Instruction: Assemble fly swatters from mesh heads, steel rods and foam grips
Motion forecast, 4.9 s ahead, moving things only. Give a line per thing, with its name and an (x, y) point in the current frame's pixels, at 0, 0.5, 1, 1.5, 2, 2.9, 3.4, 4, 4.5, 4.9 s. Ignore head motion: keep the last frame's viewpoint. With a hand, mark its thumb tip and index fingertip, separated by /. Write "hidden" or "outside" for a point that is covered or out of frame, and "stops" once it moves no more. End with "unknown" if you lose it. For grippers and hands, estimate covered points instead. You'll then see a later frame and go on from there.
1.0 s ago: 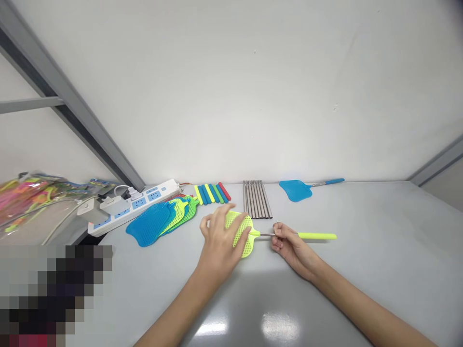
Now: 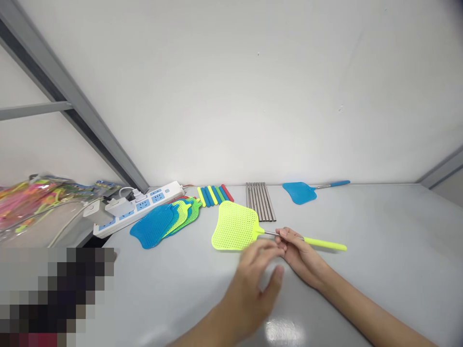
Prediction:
neon yellow fly swatter with telescopic steel rod: (269, 233) (262, 249) (263, 248) (264, 247) (267, 244) (265, 238) (266, 234) (265, 231) (262, 231) (261, 235)
left hand: (276, 266)/(281, 251) (249, 242)/(260, 255) (247, 240)/(259, 256) (245, 239)/(258, 257) (248, 237)/(255, 253) (242, 229)/(247, 243) (237, 224)/(242, 240) (232, 220)/(235, 235) (233, 224)/(239, 240) (228, 227)/(241, 242)
right hand: (283, 233)/(281, 235) (277, 247)/(278, 254) (276, 245)/(283, 255) (275, 243)/(285, 253) (278, 240)/(289, 250) (284, 234)/(297, 244) (289, 232)/(302, 242) (294, 228)/(308, 239) (298, 227)/(307, 234) (294, 232)/(303, 239)

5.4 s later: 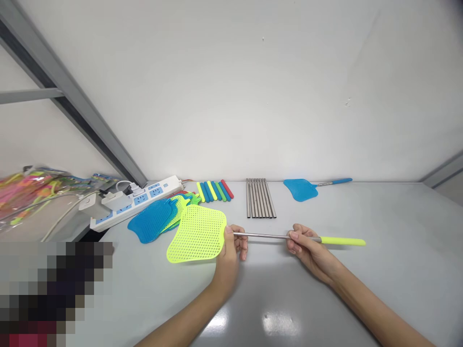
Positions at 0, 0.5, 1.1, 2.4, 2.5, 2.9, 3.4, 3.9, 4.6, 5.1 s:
neon yellow fly swatter with telescopic steel rod: (260, 235) (255, 236) (234, 256) (238, 277) (239, 275) (233, 271) (229, 257) (228, 251) stops
left hand: (230, 227)/(244, 236) (242, 232)/(251, 240) (277, 256)/(275, 264) (280, 262)/(287, 276) (278, 260)/(286, 275) (275, 258)/(271, 276) (271, 251)/(270, 262) (271, 244)/(274, 267) (273, 246)/(270, 269) (272, 248)/(269, 269)
right hand: (293, 233)/(303, 241) (289, 234)/(295, 243) (276, 248)/(282, 261) (282, 249)/(301, 262) (283, 248)/(302, 261) (288, 240)/(307, 256) (284, 239)/(298, 262) (278, 245)/(287, 269) (277, 247)/(288, 267) (277, 246)/(274, 269)

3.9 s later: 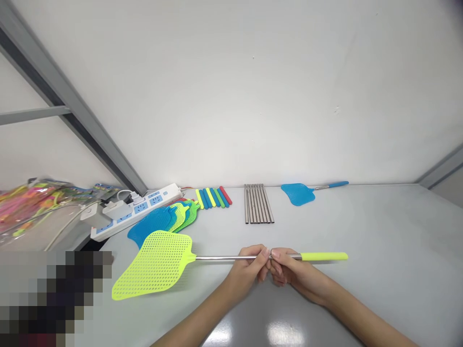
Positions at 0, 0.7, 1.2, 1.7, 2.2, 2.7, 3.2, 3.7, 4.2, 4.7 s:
neon yellow fly swatter with telescopic steel rod: (226, 258) (228, 260) (229, 259) (230, 257) (231, 254) (230, 252) (230, 250) (230, 248) (229, 245) (230, 245)
left hand: (268, 250)/(271, 273) (269, 251)/(267, 276) (268, 254)/(266, 275) (268, 252)/(268, 276) (265, 248)/(264, 269) (261, 248)/(256, 266) (258, 245)/(255, 265) (255, 243)/(253, 265) (251, 240)/(250, 264) (248, 239)/(250, 263)
right hand: (275, 251)/(284, 275) (274, 252)/(285, 273) (274, 252)/(271, 275) (276, 251)/(275, 276) (277, 249)/(289, 270) (277, 247)/(294, 266) (279, 245)/(287, 263) (281, 243)/(288, 261) (282, 241)/(288, 259) (285, 238)/(290, 256)

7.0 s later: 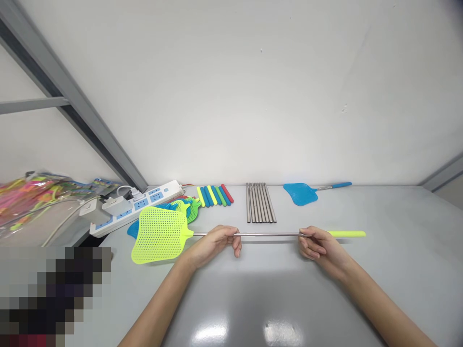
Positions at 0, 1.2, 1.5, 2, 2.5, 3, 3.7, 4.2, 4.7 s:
neon yellow fly swatter with telescopic steel rod: (242, 234) (242, 231) (242, 231) (239, 230) (240, 229) (225, 237) (220, 242) (219, 244) (219, 240)
left hand: (237, 229)/(235, 249) (229, 226)/(218, 239) (228, 226)/(217, 240) (227, 223)/(214, 238) (231, 221)/(219, 240) (245, 229)/(236, 251) (251, 233)/(239, 254) (253, 234)/(239, 254) (250, 231)/(236, 251)
right hand: (301, 230)/(308, 246) (307, 227)/(317, 244) (307, 227)/(316, 242) (303, 228)/(309, 243) (304, 228)/(311, 244) (297, 232)/(300, 251) (293, 233)/(300, 254) (294, 232)/(309, 249) (296, 229)/(310, 246)

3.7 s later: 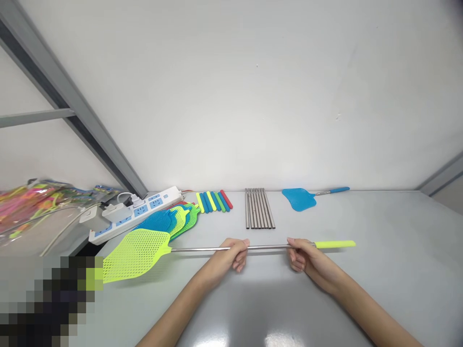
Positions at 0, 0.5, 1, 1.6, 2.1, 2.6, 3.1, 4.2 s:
neon yellow fly swatter with telescopic steel rod: (218, 249) (217, 251) (218, 247) (216, 245) (215, 243) (215, 241) (217, 239) (196, 249)
left hand: (249, 240)/(237, 261) (251, 241)/(238, 261) (249, 237)/(235, 258) (247, 238)/(233, 256) (244, 235)/(229, 253) (241, 235)/(226, 253) (241, 232)/(227, 253) (267, 248)/(260, 269)
right hand: (291, 239)/(298, 260) (292, 238)/(307, 256) (294, 235)/(308, 252) (295, 232)/(308, 247) (296, 232)/(308, 245) (296, 234)/(308, 246) (294, 234)/(305, 253) (281, 244)/(287, 269)

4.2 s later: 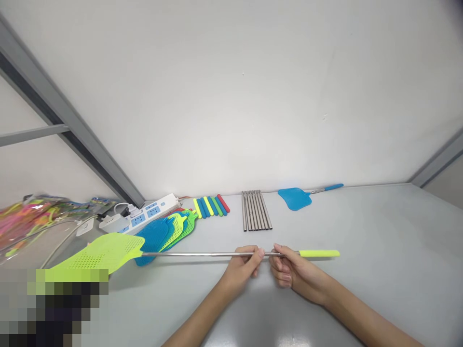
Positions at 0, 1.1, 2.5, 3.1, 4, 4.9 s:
neon yellow fly swatter with telescopic steel rod: (194, 254) (182, 276) (189, 271) (196, 265) (194, 261) (188, 259)
left hand: (263, 249)/(258, 270) (268, 260)/(275, 286) (268, 256)/(271, 287) (266, 256)/(258, 280) (264, 256)/(251, 275) (256, 252)/(241, 272)
right hand: (277, 244)/(283, 268) (272, 261)/(280, 281) (274, 258)/(285, 279) (274, 257)/(289, 275) (275, 257)/(290, 270) (280, 252)/(293, 265)

